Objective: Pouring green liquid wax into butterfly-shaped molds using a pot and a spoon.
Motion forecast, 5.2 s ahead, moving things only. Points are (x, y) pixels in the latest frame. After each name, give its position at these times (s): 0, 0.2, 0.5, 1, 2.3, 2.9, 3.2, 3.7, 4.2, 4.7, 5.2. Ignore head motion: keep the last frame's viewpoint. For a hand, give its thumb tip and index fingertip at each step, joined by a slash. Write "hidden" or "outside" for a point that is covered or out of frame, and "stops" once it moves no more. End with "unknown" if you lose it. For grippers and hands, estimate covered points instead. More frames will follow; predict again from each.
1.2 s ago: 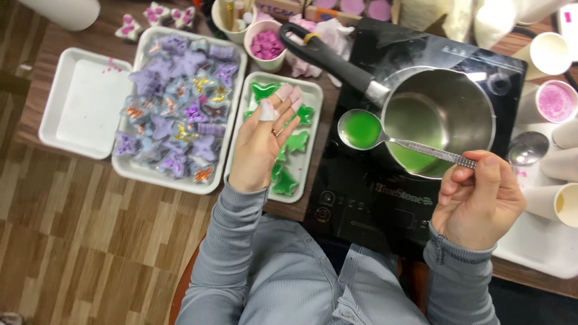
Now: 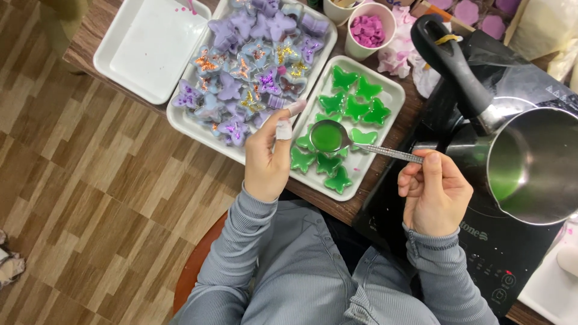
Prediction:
metal spoon: (368, 147) (367, 145) (368, 142) (362, 141) (364, 137) (379, 121) (378, 122) (377, 121) (364, 126) (358, 128) (358, 130)
left hand: (285, 120)/(296, 105) (286, 118)/(297, 104) (285, 115)/(295, 102) (286, 114)/(295, 101) (278, 110)/(290, 97) (281, 106)/(294, 93) stops
right hand: (437, 155)/(419, 152) (433, 151)/(415, 150) (431, 147)/(415, 145) (421, 142)/(405, 143) (423, 136)/(408, 137) (439, 127)/(424, 128) (437, 127)/(421, 127) (431, 126)/(416, 125) (412, 136)/(403, 135) (404, 145)/(396, 144) (401, 147)/(395, 146)

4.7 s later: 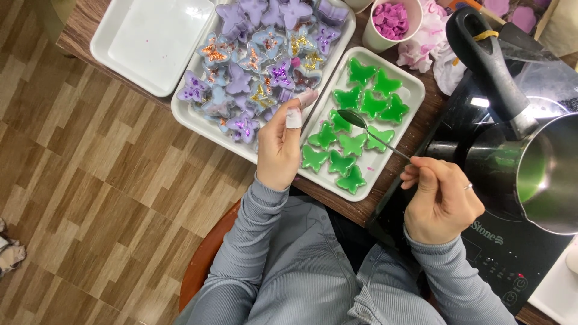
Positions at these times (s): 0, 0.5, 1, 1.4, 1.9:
metal spoon: (377, 138) (377, 140) (381, 138) (393, 137) (459, 153)
right hand: (426, 159)/(418, 157) (423, 161)/(416, 159) (431, 155)/(421, 155) (459, 157)/(441, 151) (539, 197)/(516, 198)

